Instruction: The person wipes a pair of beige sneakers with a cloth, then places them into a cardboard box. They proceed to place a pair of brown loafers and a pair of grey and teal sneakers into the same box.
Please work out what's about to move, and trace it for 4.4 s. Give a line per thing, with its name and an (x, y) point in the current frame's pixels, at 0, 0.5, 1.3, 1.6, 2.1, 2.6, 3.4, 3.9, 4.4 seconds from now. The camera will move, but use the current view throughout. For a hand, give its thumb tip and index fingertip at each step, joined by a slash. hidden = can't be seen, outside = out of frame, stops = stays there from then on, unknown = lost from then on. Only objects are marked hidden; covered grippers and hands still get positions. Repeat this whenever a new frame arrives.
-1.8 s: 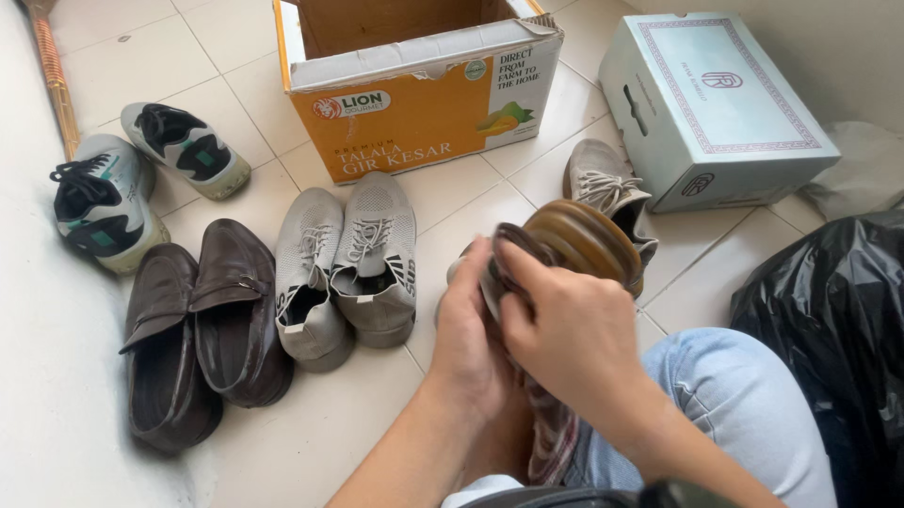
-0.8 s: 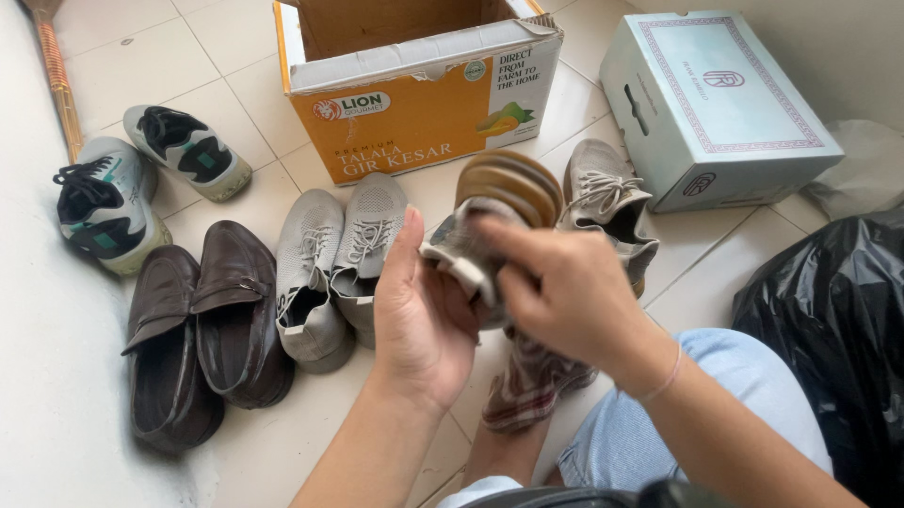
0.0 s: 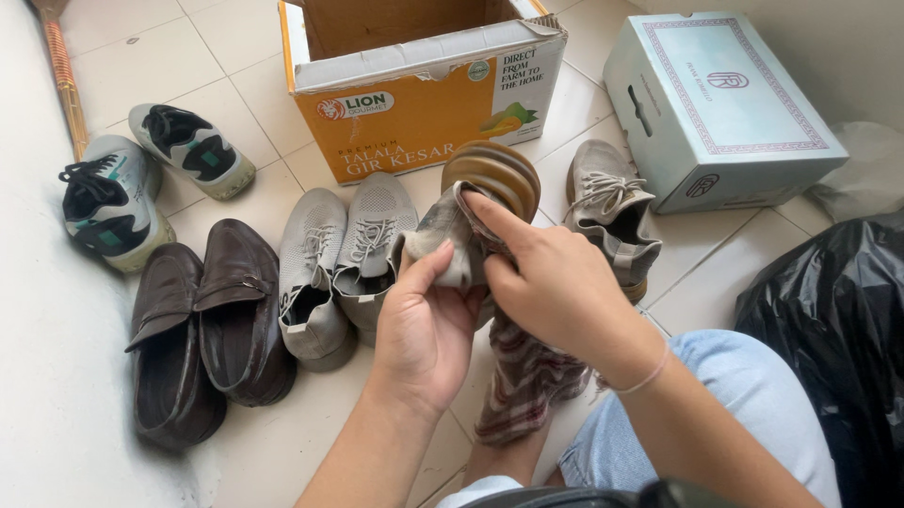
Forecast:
beige knit sneaker with brown sole: (466, 233) (461, 243) (455, 242) (439, 242) (444, 266) (431, 275) (426, 283) stops
maroon plaid cloth: (525, 374) (507, 392) (501, 397) (510, 378) (508, 379) (502, 403) (509, 398) stops
left hand: (440, 247)/(454, 219) (388, 243)/(422, 237) (364, 238)/(400, 232) (336, 232)/(386, 215) (394, 240)/(430, 229) (372, 246)/(420, 241) (362, 256)/(412, 235) (363, 259)/(412, 235) (355, 261)/(402, 237)
right hand: (495, 261)/(471, 197) (445, 307)/(406, 267) (470, 310)/(429, 248) (486, 278)/(456, 214) (489, 267)/(473, 204) (466, 330)/(427, 278) (466, 316)/(426, 263) (467, 313)/(435, 248) (474, 329)/(435, 272)

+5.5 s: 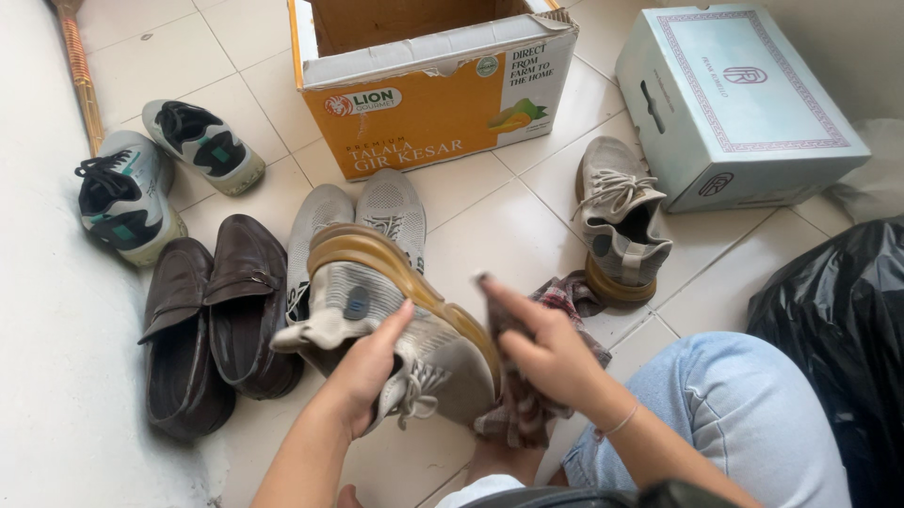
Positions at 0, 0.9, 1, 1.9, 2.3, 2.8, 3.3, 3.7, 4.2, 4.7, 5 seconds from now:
beige knit sneaker with brown sole: (400, 327) (463, 344) (456, 342) (448, 366) (443, 369) (442, 369) (439, 369) (444, 369) (437, 355) stops
maroon plaid cloth: (530, 381) (579, 388) (581, 387) (575, 389) (575, 393) (574, 390) (572, 386) (575, 388) (575, 379) (575, 343) (570, 379)
left hand: (409, 296)/(444, 319) (423, 335)/(461, 336) (420, 331)/(460, 334) (403, 349)/(439, 356) (395, 346)/(434, 351) (426, 356)/(447, 366) (414, 347)/(438, 353) (502, 439)/(457, 379) (424, 333)/(450, 345) (390, 314)/(436, 317) (397, 314)/(445, 317)
right hand: (512, 338)/(487, 280) (522, 321)/(494, 284) (509, 323)/(484, 289) (507, 321)/(488, 282) (514, 320)/(488, 287) (523, 316)/(502, 283) (523, 329)/(500, 288) (523, 327)/(510, 281) (506, 352)/(469, 309) (476, 381)/(429, 344) (511, 304)/(486, 260)

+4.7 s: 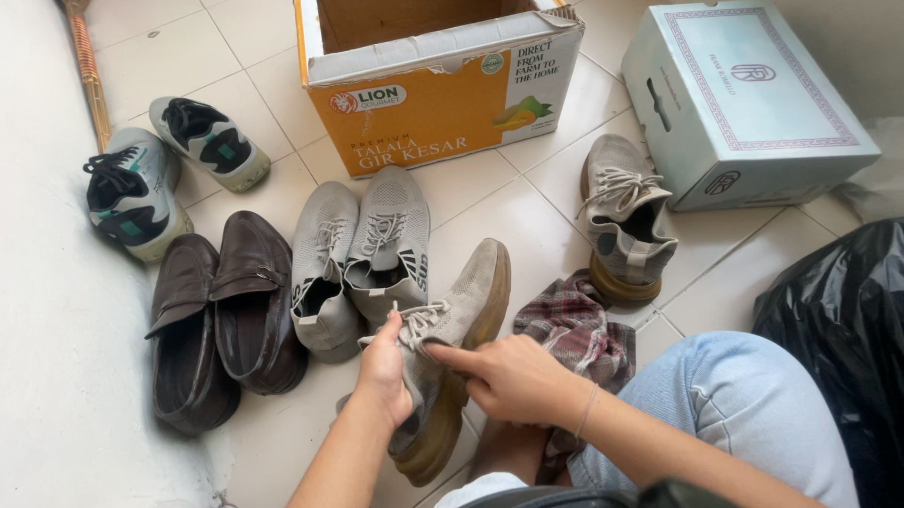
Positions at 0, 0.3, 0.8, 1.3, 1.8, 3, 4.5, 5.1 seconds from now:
maroon plaid cloth: (579, 341) (574, 378) (572, 380) (571, 380) (570, 381) (576, 381) (587, 345) (579, 341)
right hand: (479, 379)/(432, 342) (515, 302)/(490, 258) (511, 309)/(484, 265) (509, 310)/(481, 266) (509, 307)/(476, 271) (501, 320)/(484, 300) (490, 343)/(478, 321) (473, 360)/(466, 343)

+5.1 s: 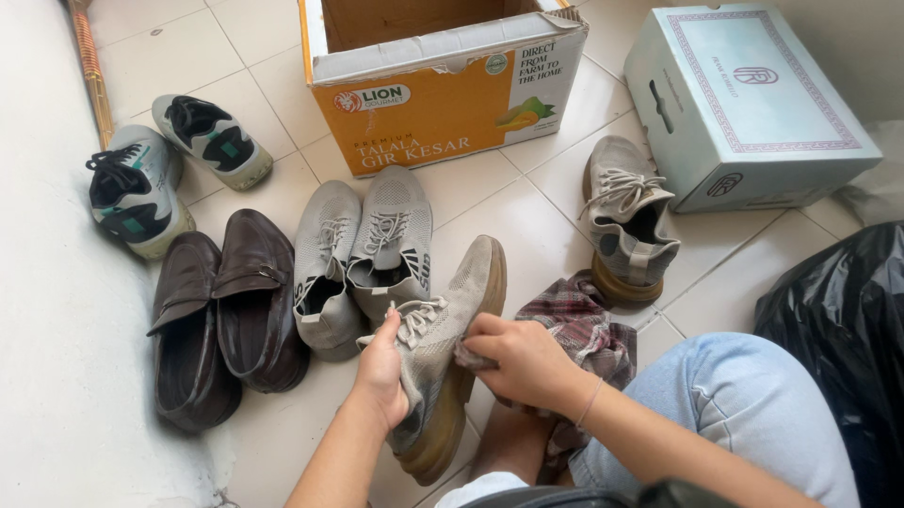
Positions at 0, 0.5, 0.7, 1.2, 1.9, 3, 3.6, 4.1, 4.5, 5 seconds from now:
beige knit sneaker with brown sole: (438, 353) (442, 339) (443, 342) (464, 323) (465, 332) (462, 342) (471, 353) stops
maroon plaid cloth: (582, 341) (583, 343) (584, 351) (573, 375) (584, 341) (584, 344) (578, 384) (574, 383) (572, 373) (569, 378)
left hand: (393, 308)/(441, 311) (429, 321)/(462, 324) (445, 322)/(473, 321) (495, 344)/(478, 331) (457, 347)/(473, 345) (457, 372)/(461, 379) (463, 373)/(467, 387) (461, 376)/(462, 388) stops
right hand: (476, 359)/(468, 342) (477, 352)/(463, 326) (500, 302)/(490, 284) (513, 279)/(523, 275) (485, 355)/(463, 348) (485, 375)/(478, 361) (533, 308)/(533, 301) (539, 303)/(531, 285) (541, 285)/(528, 267) (532, 288)/(521, 276)

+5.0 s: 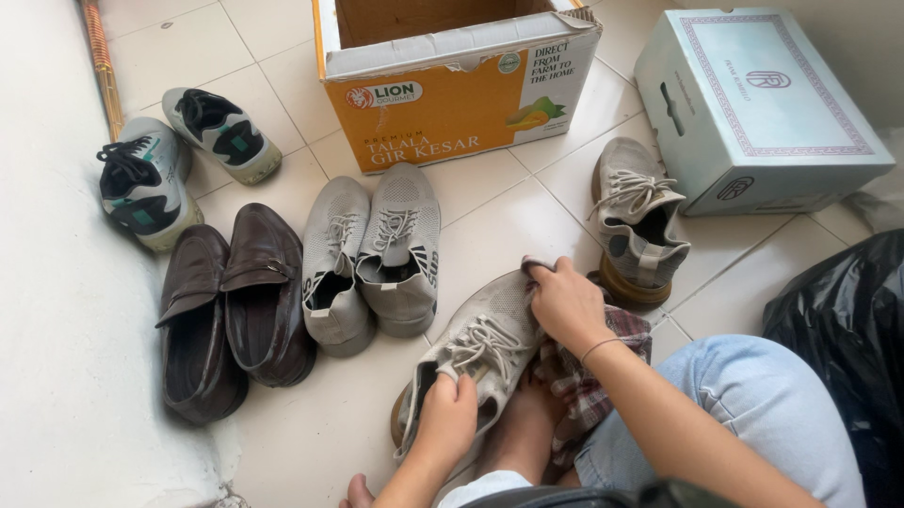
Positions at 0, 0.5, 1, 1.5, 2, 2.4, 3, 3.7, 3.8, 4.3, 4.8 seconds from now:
beige knit sneaker with brown sole: (473, 353) (459, 328) (462, 329) (466, 329) (540, 230) (424, 333) (481, 307) (486, 311) (489, 304) (489, 297) (470, 310)
maroon plaid cloth: (576, 378) (578, 377) (575, 381) (581, 375) (572, 373) (567, 377) (590, 349) (592, 331) (589, 331) (594, 348) (586, 341)
left hand: (465, 372)/(463, 381) (436, 326)/(447, 330) (442, 328)/(453, 334) (441, 331)/(453, 330) (431, 273)/(450, 257) (419, 338)/(440, 338) (433, 298)/(449, 298) (472, 337)/(464, 340) (477, 300)/(473, 314) (468, 316)/(473, 316) (437, 327)/(434, 337)
right hand: (540, 288)/(529, 275) (529, 287)/(524, 273) (528, 297)/(524, 276) (555, 349)/(573, 304) (570, 321)/(560, 294) (562, 329)/(556, 299) (585, 257)/(594, 244) (599, 230)/(591, 221) (596, 227)/(588, 221) (520, 344)/(504, 330) (507, 359)/(472, 357)

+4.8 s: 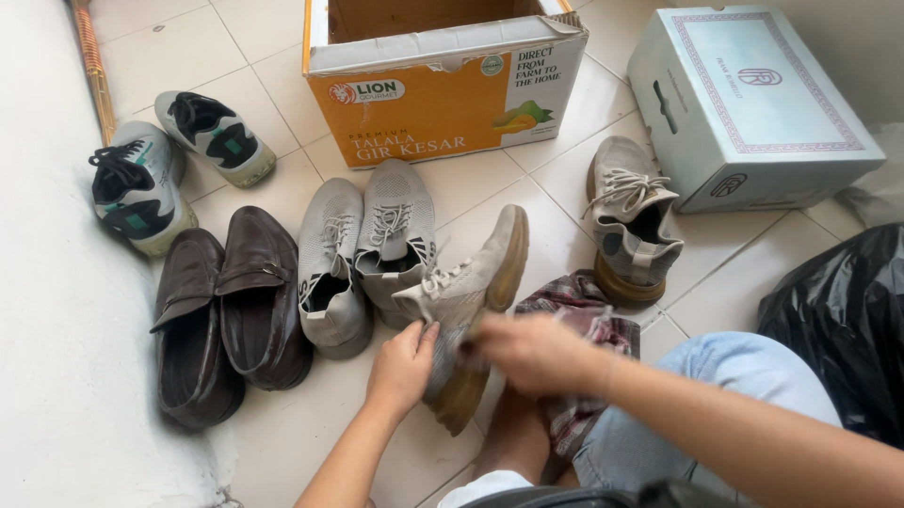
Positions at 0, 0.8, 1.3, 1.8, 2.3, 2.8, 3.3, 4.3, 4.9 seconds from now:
beige knit sneaker with brown sole: (466, 310) (452, 322) (452, 329) (449, 325) (485, 275) (469, 283) (441, 301) (412, 318) (417, 318)
maroon plaid cloth: (582, 339) (561, 362) (569, 337) (563, 348) (571, 318) (550, 339) (525, 343) (513, 367) (511, 372)
left hand: (434, 327)/(430, 338) (430, 344)/(425, 355) (426, 347)/(420, 357) (420, 355)/(412, 362) (506, 260)/(410, 202) (535, 278)/(488, 227) (488, 307)/(450, 266) (433, 316)/(425, 305) (440, 333)/(431, 316)
right hand: (503, 358)/(468, 357) (504, 281)/(497, 267) (507, 229)/(507, 217) (514, 233)/(504, 223) (554, 220)/(547, 201) (527, 270)/(509, 248) (519, 299)/(501, 282) (484, 309)/(475, 307) (486, 337)/(488, 334)

